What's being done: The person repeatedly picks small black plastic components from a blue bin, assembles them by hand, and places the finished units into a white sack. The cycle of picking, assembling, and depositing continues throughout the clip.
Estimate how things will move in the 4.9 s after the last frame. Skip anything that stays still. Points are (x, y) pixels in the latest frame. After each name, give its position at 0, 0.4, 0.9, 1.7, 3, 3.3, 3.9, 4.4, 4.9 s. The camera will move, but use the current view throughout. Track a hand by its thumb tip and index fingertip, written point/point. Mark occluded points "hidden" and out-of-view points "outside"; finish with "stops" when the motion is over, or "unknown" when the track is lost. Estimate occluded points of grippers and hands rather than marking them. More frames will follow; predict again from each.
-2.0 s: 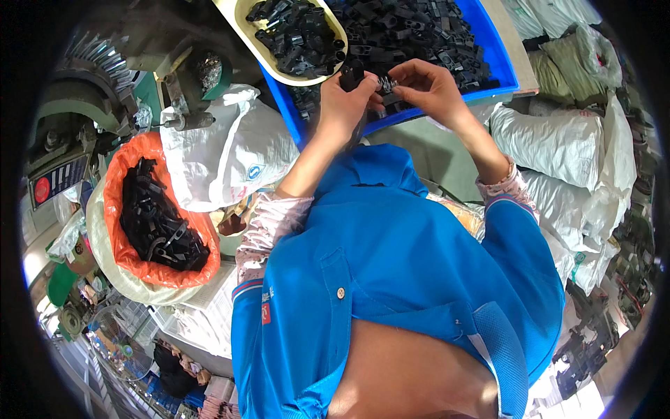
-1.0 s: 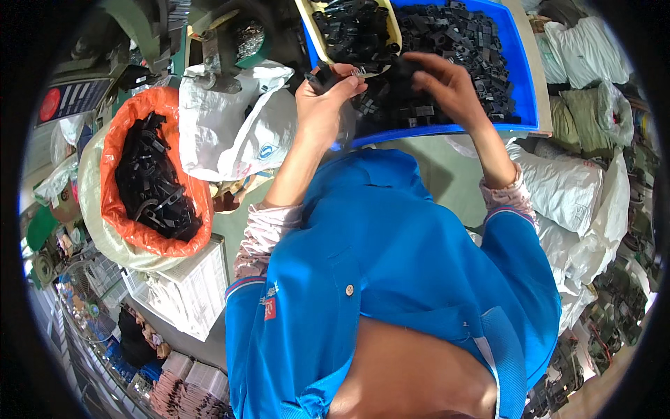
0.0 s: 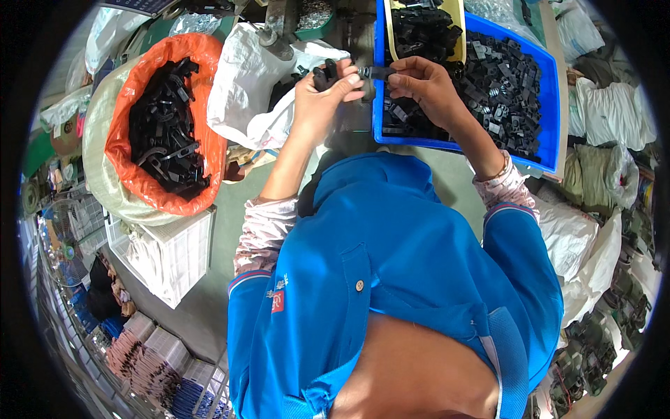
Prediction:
curved black plastic lever: (327, 80) (334, 113) (350, 128) (359, 127) (317, 72) (298, 68) (263, 70) (256, 56) (252, 37)
small metal spring: (365, 72) (382, 71) (376, 94) hidden hidden hidden hidden hidden hidden
small black plastic block: (383, 73) (396, 67) (387, 84) (384, 94) hidden hidden hidden hidden hidden
black plastic tube socket: hidden hidden hidden hidden hidden (344, 43) (296, 45) (282, 39) (280, 25)
left hand: (352, 76)/(349, 69) (341, 93)/(348, 83) (369, 120)/(372, 100) (378, 117)/(376, 102) (326, 80)/(316, 77) (307, 75)/(295, 74) (270, 79)/(261, 76) (254, 68)/(248, 58) (253, 45)/(256, 24)
right hand: (395, 76)/(387, 68) (414, 63)/(400, 58) (400, 74)/(389, 70) (393, 86)/(386, 81) (437, 20)/(430, 9) (358, 28)/(351, 23) (304, 46)/(301, 37) (283, 44)/(282, 34) (286, 29)/(286, 22)

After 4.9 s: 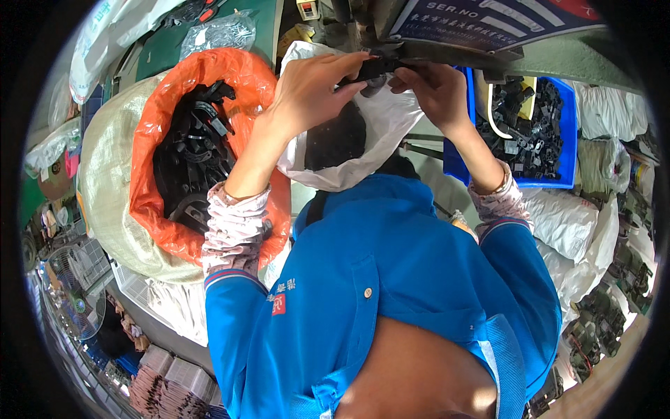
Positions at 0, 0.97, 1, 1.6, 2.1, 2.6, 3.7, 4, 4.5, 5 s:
curved black plastic lever: hidden hidden hidden hidden hidden (167, 129) (464, 152) (475, 151) (506, 169) (528, 152)
left hand: (359, 83)/(365, 57) (347, 86)/(342, 76) (348, 86)/(343, 76) (240, 103)/(226, 99) (218, 120)/(220, 116) (182, 119)/(175, 118) (483, 164)/(483, 146) (493, 161)/(492, 144) (523, 151)/(517, 144) (543, 155)/(535, 143)
right hand: (399, 71)/(393, 60) (387, 56)/(377, 40) (387, 56)/(377, 40) (389, 36)/(397, 26) (396, 58)/(388, 55) (369, 53)/(364, 52) (493, 156)/(495, 149) (513, 163)/(509, 155) (533, 130)/(532, 129) (540, 155)/(538, 154)

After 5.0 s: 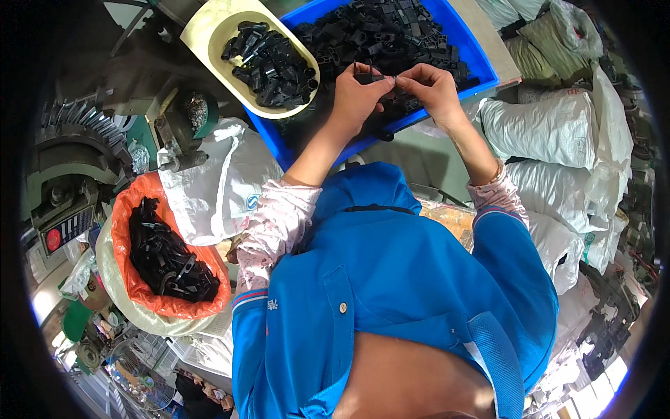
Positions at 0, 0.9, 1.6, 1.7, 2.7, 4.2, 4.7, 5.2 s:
curved black plastic lever: (370, 92) (369, 91) (262, 133) (255, 140) (213, 179) (251, 166) (228, 163) (205, 167)
small metal spring: (395, 80) (397, 62) (271, 111) (260, 121) (230, 150) hidden hidden hidden
left hand: (393, 80)/(376, 75) (396, 85)/(388, 71) (285, 126)/(264, 107) (274, 131)/(252, 114) (228, 163)/(220, 159) (265, 165)/(242, 159) (237, 171)/(228, 173) (214, 168)/(209, 177)
right hand: (401, 80)/(399, 80) (409, 60)/(404, 51) (280, 111)/(275, 107) (268, 117)/(261, 110) (248, 127)/(241, 121) (252, 143)/(261, 141) (266, 18)/(267, 12) (272, 19)/(272, 15)

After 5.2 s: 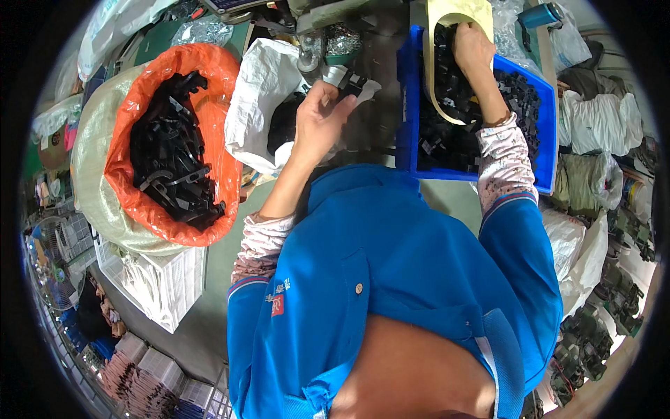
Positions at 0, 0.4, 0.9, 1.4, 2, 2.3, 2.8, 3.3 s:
curved black plastic lever: (341, 94) (323, 90) (306, 96) (294, 75) (301, 55) (290, 59) (285, 59) hidden
black plastic tube socket: hidden (452, 32) (348, 74) (327, 63) (331, 49) (333, 52) (326, 51) hidden
left hand: (352, 102)/(337, 105) (332, 102)/(317, 103) (313, 107)/(301, 107) (288, 89)/(275, 86) (293, 70)/(295, 54) (289, 73)/(284, 63) (287, 73)/(283, 63) (248, 134)/(244, 115)
right hand: (464, 37)/(463, 33) (444, 33)/(450, 25) (348, 82)/(344, 69) (322, 74)/(319, 59) (325, 56)/(325, 49) (344, 42)/(340, 41) (355, 53)/(351, 41) (376, 23)/(375, 16)

